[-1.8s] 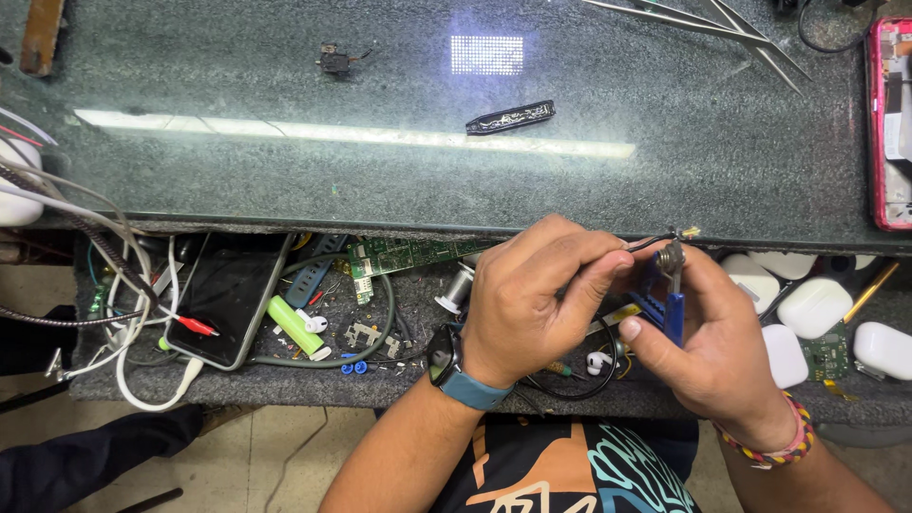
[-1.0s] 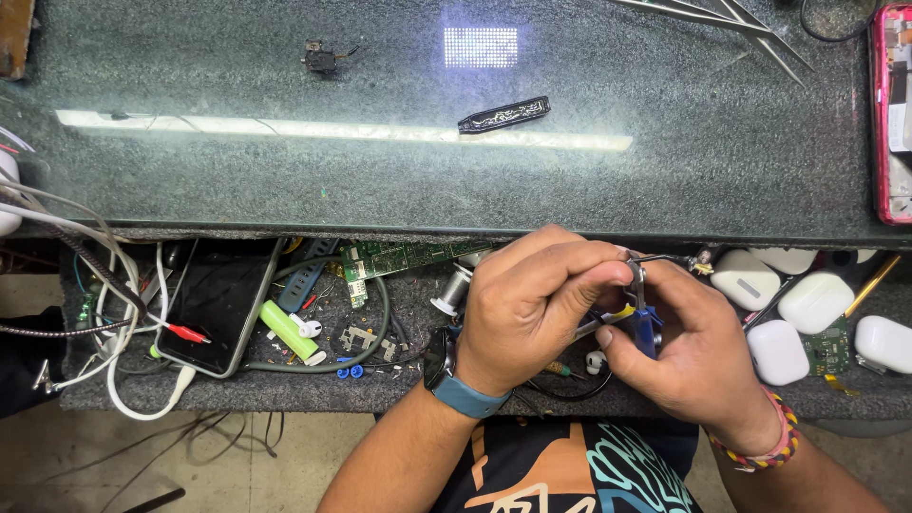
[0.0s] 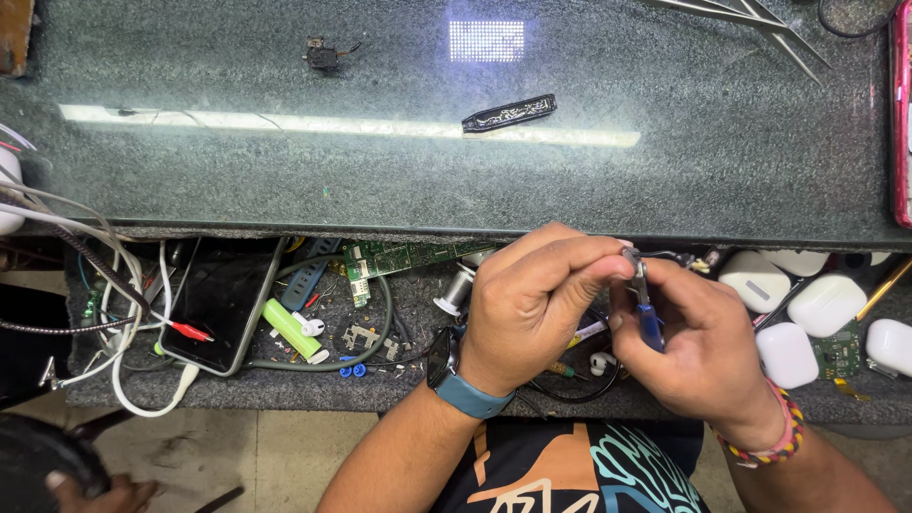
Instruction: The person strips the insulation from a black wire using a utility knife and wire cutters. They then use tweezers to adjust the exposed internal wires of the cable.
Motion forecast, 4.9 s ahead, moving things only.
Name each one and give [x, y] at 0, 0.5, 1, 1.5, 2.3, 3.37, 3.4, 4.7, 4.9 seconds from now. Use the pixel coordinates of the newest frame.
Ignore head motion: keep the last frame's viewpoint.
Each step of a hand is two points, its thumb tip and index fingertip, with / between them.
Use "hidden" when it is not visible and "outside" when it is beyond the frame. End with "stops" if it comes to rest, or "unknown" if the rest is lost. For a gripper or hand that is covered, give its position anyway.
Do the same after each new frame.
blue-handled wire cutters: [646, 306] [654, 296] [644, 293] [679, 294] [679, 317] stops
short black cable sleeve: [664, 255] [670, 246] hidden hidden hidden hidden hidden [685, 181] [682, 183]
black earbud with cable: hidden hidden hidden hidden hidden hidden hidden [561, 125] [515, 128]
left hand: [618, 271]/[618, 258] [635, 273]/[639, 249] [632, 266]/[631, 241] [632, 267]/[643, 225] [671, 307]/[670, 220] [533, 345]/[540, 313] [531, 347]/[539, 315] [559, 158]/[572, 77] [649, 222]/[670, 155]
right hand: [614, 319]/[606, 272] [623, 294]/[616, 274] [600, 284]/[599, 278] [635, 310]/[632, 262] [706, 314]/[728, 279] [696, 289]/[694, 268] [699, 268]/[697, 250] [708, 200]/[712, 183] [702, 203]/[711, 191]

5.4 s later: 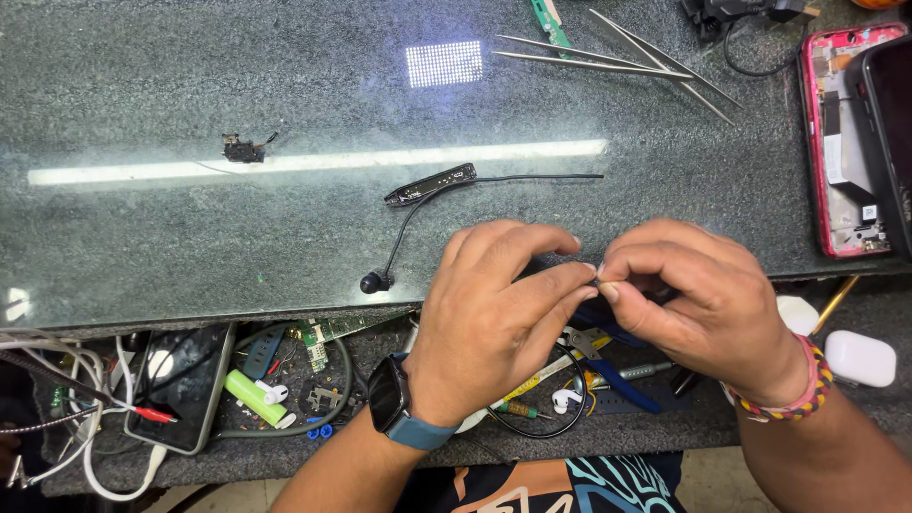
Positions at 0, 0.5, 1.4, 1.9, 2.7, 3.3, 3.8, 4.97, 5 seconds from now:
short black cable sleeve: [596, 278] [571, 293] [546, 303] [571, 306] [600, 316] [605, 244] stops
yellowish inner wire strands: hidden hidden [588, 303] [652, 179] [614, 248] stops
left hand: [583, 299]/[588, 272] [578, 310]/[571, 276] [564, 327]/[540, 284] [553, 315]/[499, 276] [576, 316]/[523, 274] [545, 454]/[535, 413] [442, 483]/[447, 444] [403, 483]/[402, 463] [415, 481]/[417, 459]
right hand: [606, 289]/[613, 269] [581, 301]/[603, 285] [604, 301]/[628, 291] [665, 213]/[680, 202] [609, 331]/[623, 298] [629, 258]/[633, 234] [636, 248]/[635, 221] [570, 317]/[594, 264] [573, 317]/[597, 257]

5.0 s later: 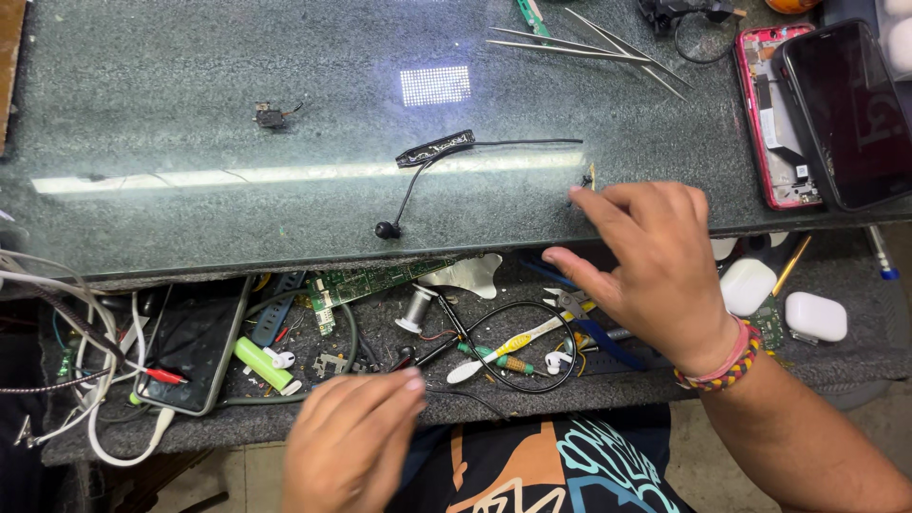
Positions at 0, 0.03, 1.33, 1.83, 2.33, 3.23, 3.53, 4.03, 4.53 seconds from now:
short black cable sleeve: [581, 187] [583, 186] [515, 322] [518, 330] [530, 333] [534, 344] [531, 346] [539, 349] [544, 356]
long metal tweezers: [630, 51] [630, 51] [630, 51] [650, 57] [651, 341] [637, 354] [660, 351] [653, 379] [675, 351]
left hand: [414, 411]/[413, 386] [425, 408]/[427, 380] [516, 336]/[521, 319] [515, 337]/[520, 320] [526, 343]/[528, 323] [528, 349]/[531, 335] [527, 354]/[533, 337] [534, 358]/[542, 345] [538, 364]/[545, 351]
right hand: [559, 254]/[577, 201] [561, 256]/[579, 196] [650, 179]/[655, 163] [706, 84]/[701, 59] [604, 352]/[607, 339] [591, 361]/[613, 358] [617, 363]/[643, 353] [672, 391]/[659, 374] [677, 355]/[672, 344]

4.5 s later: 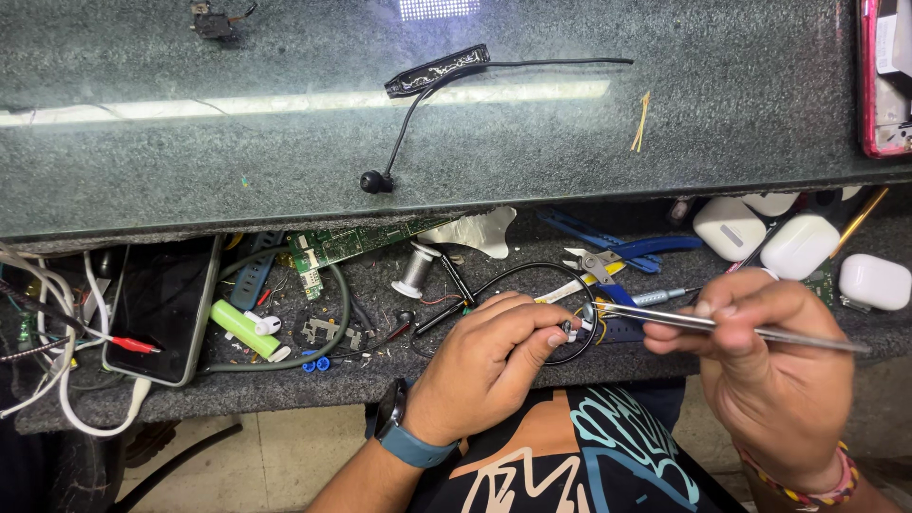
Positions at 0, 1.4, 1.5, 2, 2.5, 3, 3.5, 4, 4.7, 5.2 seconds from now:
short black cable sleeve: [566, 328] [567, 338] [567, 338] [568, 340] [575, 353] [568, 359] [562, 365] [566, 363] [583, 325] [503, 367]
long metal tweezers: [727, 328] [700, 370] [699, 370] [697, 367] [712, 401] [699, 408] [681, 431] [672, 451] [661, 398] [564, 441]
left hand: [558, 338]/[567, 323] [559, 345]/[566, 334] [559, 345]/[566, 335] [559, 347]/[566, 335] [565, 364]/[574, 351] [555, 368]/[569, 359] [551, 374]/[564, 368] [538, 373]/[566, 355] [513, 324]/[486, 263] [523, 383]/[550, 374]
right hand: [732, 334]/[724, 319] [655, 361]/[693, 374] [655, 363]/[694, 375] [653, 360]/[688, 369] [671, 413]/[673, 388] [693, 377]/[674, 408] [659, 407]/[652, 421] [631, 414]/[635, 416] [673, 419]/[638, 387] outside/[600, 370]

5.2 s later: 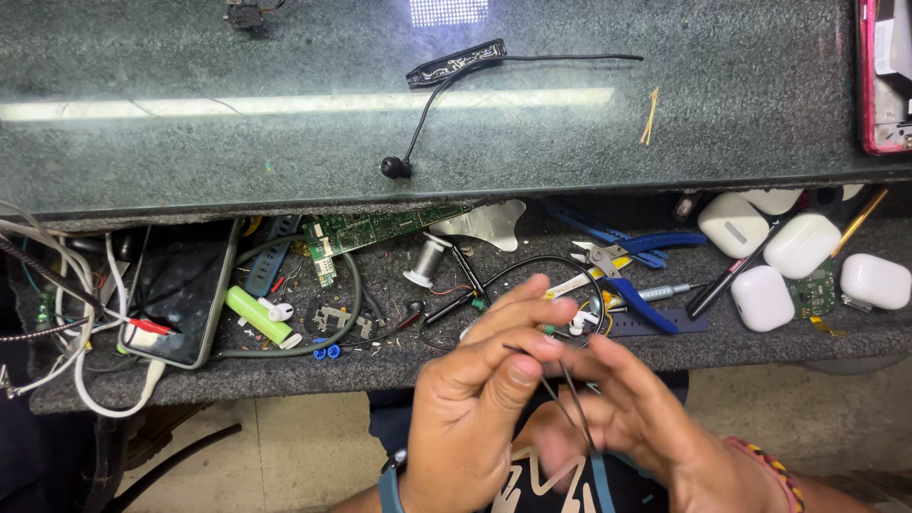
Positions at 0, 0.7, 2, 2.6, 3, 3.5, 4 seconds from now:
short black cable sleeve: [516, 349] [528, 374] [508, 358] [521, 392] [514, 387] [505, 369] [515, 395]
long metal tweezers: [576, 416] [624, 404] [604, 382] [614, 405] [596, 409] [597, 400] [594, 421]
left hand: [536, 362]/[561, 355] [550, 382]/[574, 384] [527, 379]/[548, 344] [541, 415]/[572, 382] [539, 403]/[554, 385] [531, 380]/[547, 372] [537, 413]/[555, 407]
right hand: outside/[609, 354] [598, 401]/[618, 384] [576, 385]/[571, 371] [587, 408]/[576, 383] [592, 398]/[569, 397] [593, 411]/[581, 403] [594, 401]/[587, 431]

